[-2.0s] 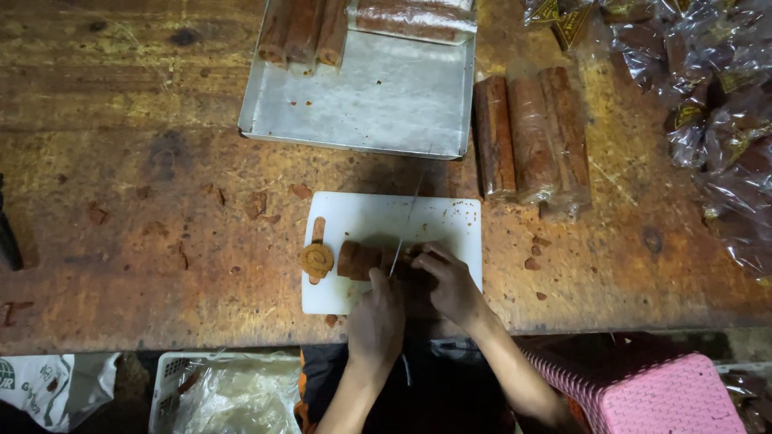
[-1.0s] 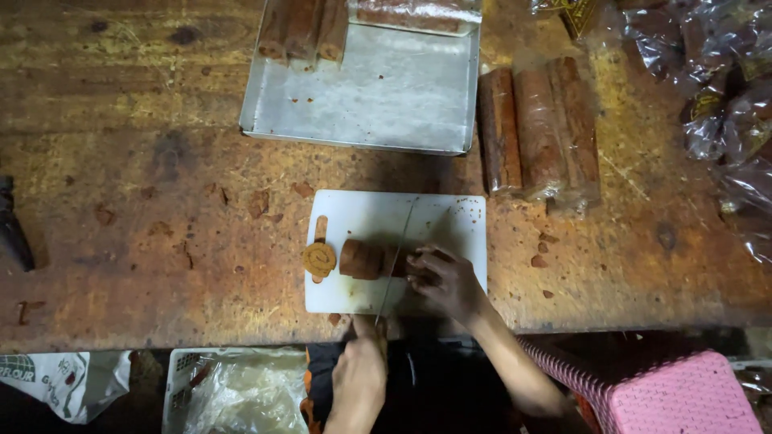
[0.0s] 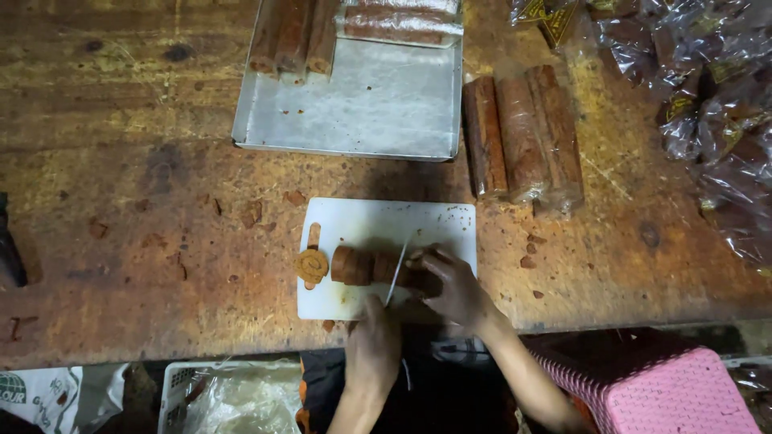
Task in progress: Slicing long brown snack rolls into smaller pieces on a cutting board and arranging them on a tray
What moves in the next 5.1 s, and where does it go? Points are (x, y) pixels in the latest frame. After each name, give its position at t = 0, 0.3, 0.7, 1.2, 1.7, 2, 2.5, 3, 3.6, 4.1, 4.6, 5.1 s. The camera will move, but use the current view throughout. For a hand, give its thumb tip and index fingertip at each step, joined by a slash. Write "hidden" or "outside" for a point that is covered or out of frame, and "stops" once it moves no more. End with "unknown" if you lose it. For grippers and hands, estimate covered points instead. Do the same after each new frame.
white-handled kitchen knife: (391, 293) (404, 263) (391, 294) (379, 332) (400, 285) (415, 263) (399, 305) (402, 297) (229, 269) (225, 261) stops
brown snack roll: (374, 268) (374, 267) (373, 266) (378, 265) (378, 265) (380, 264) (381, 262) (381, 263) (364, 265) (347, 258) (364, 228) (389, 127)
left hand: (387, 317)/(381, 315) (396, 291)/(391, 292) (390, 326)/(376, 326) (367, 366)/(368, 371) (402, 305)/(388, 290) (404, 297)/(407, 297) (384, 343)/(376, 328) (403, 319)/(390, 324) (260, 308)/(214, 307) (299, 279)/(304, 254) (349, 257)/(350, 213) (367, 123)/(375, 101)
right hand: (408, 290)/(407, 265) (446, 296)/(417, 275) (411, 291)/(413, 270) (410, 285)/(414, 261) (434, 287)/(420, 269) (442, 287)/(428, 266) (421, 282)/(424, 267) (421, 283)/(425, 267) (401, 297)/(387, 246) (395, 290)/(380, 248) (386, 256)/(377, 218) (414, 128)/(406, 122)

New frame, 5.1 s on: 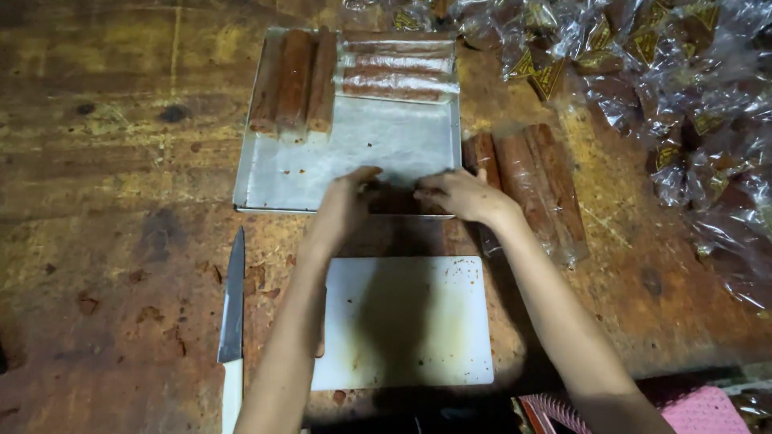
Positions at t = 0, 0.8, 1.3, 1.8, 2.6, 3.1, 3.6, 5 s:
white-handled kitchen knife: (232, 338) (232, 338) (232, 338) (232, 338) (232, 338) (232, 338) (232, 338) (356, 317)
brown snack roll: (397, 88) (389, 85) (391, 94) (374, 244) (432, 315) (401, 312) (404, 321) (407, 321)
clear plastic wrapper: (397, 88) (389, 85) (391, 94) (368, 244) (378, 342) (280, 412) outside hidden
left hand: (377, 194)/(384, 172) (383, 210)/(372, 172) (349, 222)/(340, 191) (349, 319)/(341, 288) (330, 365)/(359, 334) unknown
right hand: (425, 199)/(415, 190) (416, 108)/(413, 78) (404, 116)/(410, 91) (395, 230)/(416, 190) (433, 300)/(421, 290) (399, 345)/(387, 299) (389, 346)/(363, 313) (377, 340)/(377, 322)

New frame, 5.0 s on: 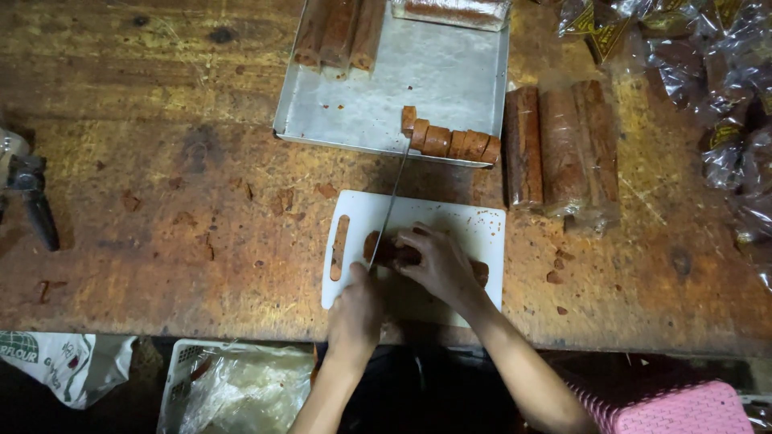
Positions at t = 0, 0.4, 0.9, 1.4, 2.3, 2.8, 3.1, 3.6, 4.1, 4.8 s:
white-handled kitchen knife: (375, 251) (361, 300) (347, 339) (389, 260) (374, 304) (377, 301) (407, 261) (405, 265) (370, 340) (431, 249)
left hand: (368, 285)/(364, 283) (354, 330)/(352, 335) (346, 372)/(332, 373) (393, 281)/(382, 288) (371, 335)/(364, 339) (374, 335)/(365, 336) (394, 291)/(386, 268) (407, 287)/(392, 289) (367, 367)/(351, 378) (424, 279)/(418, 275)
right hand: (395, 265)/(397, 248) (390, 265)/(394, 244) (390, 267)/(396, 248) (416, 276)/(414, 239) (404, 268)/(409, 250) (421, 278)/(413, 250) (436, 278)/(432, 250) (428, 274)/(431, 253) (420, 270)/(428, 251) (474, 277)/(447, 257)

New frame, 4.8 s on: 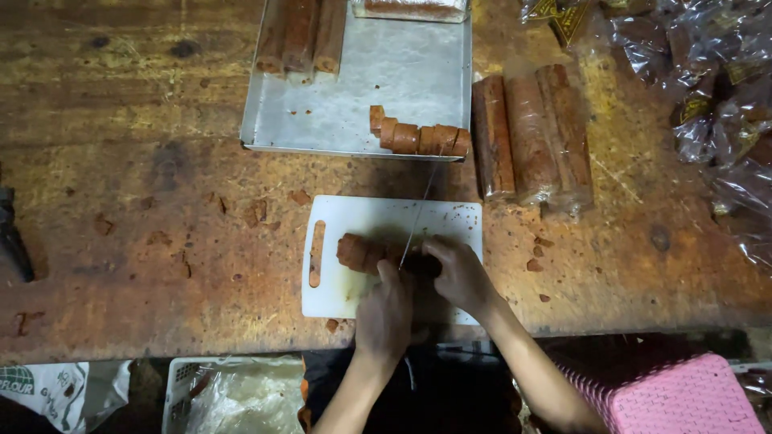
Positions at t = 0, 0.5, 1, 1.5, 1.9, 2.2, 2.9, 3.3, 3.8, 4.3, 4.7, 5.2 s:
white-handled kitchen knife: (407, 250) (396, 265) (363, 350) (406, 273) (418, 255) (416, 255) (380, 350) (401, 293) (424, 251) (422, 250) (407, 282) (375, 355)
left hand: (399, 280)/(392, 277) (388, 299)/(400, 284) (360, 376)/(344, 388) (395, 307)/(402, 296) (415, 281)/(404, 283) (413, 284)/(399, 280) (379, 376)/(363, 387) (399, 330)/(386, 320) (416, 281)/(411, 282) (413, 285)/(409, 278) (401, 316)/(383, 301) (370, 385)/(355, 392)
right hand: (447, 275)/(418, 256) (421, 275)/(424, 260) (409, 277)/(419, 256) (460, 289)/(441, 248) (464, 289)/(440, 265) (458, 289)/(440, 263) (428, 286)/(438, 265) (434, 296)/(435, 265) (468, 285)/(441, 267) (469, 294)/(443, 269) (431, 281)/(438, 260) (427, 280)/(444, 268)

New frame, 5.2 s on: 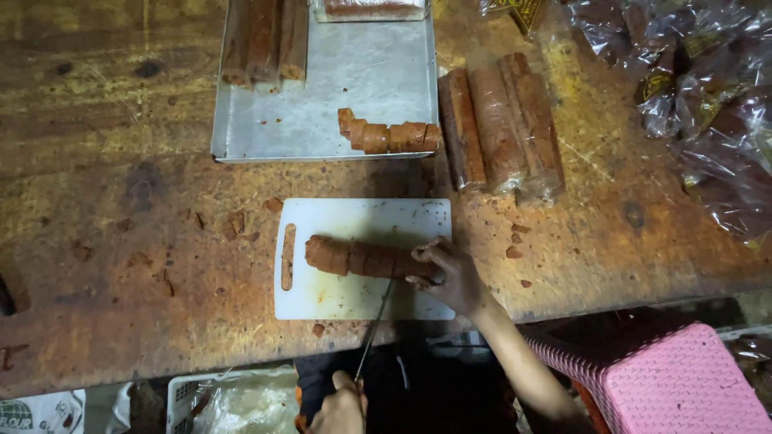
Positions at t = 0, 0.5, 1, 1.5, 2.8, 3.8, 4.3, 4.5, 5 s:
white-handled kitchen knife: (364, 357) (406, 269) (405, 269) (374, 361) (411, 302) (240, 254) (237, 246) stops
brown snack roll: (368, 259) (370, 260) (369, 261) (369, 261) (372, 261) (364, 260) (371, 230) (364, 107) (376, 109)
left hand: (361, 387)/(347, 396) (396, 297)/(402, 294) (400, 303)/(408, 295) (369, 388)/(358, 402) (397, 336)/(393, 333) (308, 294)/(263, 270) (332, 244)/(342, 203) (324, 70)/(298, 63) (330, 95)/(342, 91)
right hand: (406, 278)/(421, 265) (459, 288)/(433, 266) (435, 288)/(430, 268) (418, 278)/(428, 262) (435, 282)/(438, 264) (403, 286)/(414, 236) (410, 208)/(406, 206) (407, 118)/(402, 89) (407, 112)/(406, 101)

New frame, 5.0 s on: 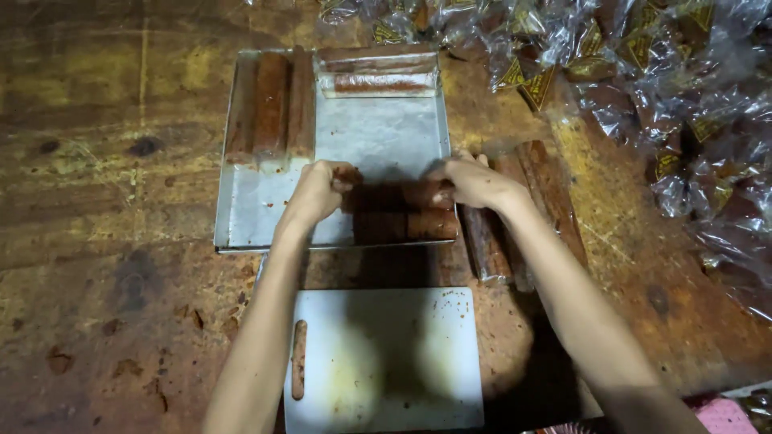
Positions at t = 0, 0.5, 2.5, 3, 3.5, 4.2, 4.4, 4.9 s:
white-handled kitchen knife: (256, 283) (256, 283) (256, 283) (260, 384) (308, 406) (347, 364) (344, 391) outside
brown snack roll: (380, 82) (377, 81) (405, 337) (399, 347) stops
left hand: (348, 185)/(362, 182) (347, 192)/(344, 173) unknown
right hand: (431, 203)/(428, 188) (402, 102)/(399, 88) (403, 397)/(377, 353) (383, 411)/(360, 371) (369, 404)/(357, 367) (378, 396)/(369, 368) (372, 398)/(368, 367) (362, 398)/(367, 370)

